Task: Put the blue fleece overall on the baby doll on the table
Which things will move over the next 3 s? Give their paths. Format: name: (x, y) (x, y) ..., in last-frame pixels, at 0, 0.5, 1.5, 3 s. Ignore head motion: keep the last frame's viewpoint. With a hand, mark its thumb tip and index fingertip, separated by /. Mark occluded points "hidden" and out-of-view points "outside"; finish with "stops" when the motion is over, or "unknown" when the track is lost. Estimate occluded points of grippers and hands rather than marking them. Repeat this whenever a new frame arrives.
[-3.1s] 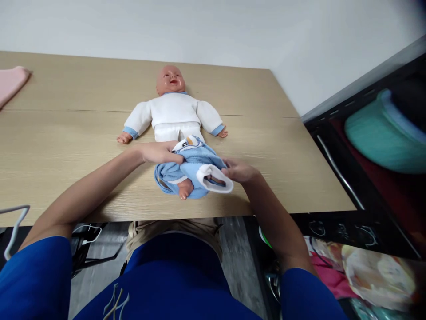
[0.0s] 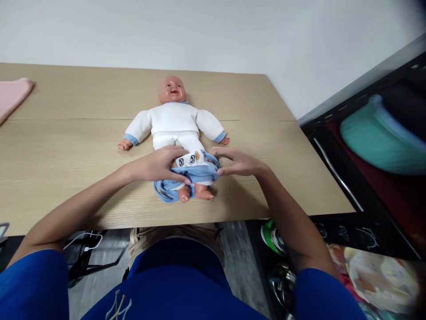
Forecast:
blue fleece overall: (190, 174) (185, 172) (180, 157) (181, 155)
left hand: (192, 183)/(186, 167) (167, 165)/(161, 162) (163, 139)/(159, 140) (153, 130)/(152, 136)
right hand: (211, 174)/(212, 166) (205, 161)/(208, 162) (196, 135)/(199, 141) (201, 127)/(198, 130)

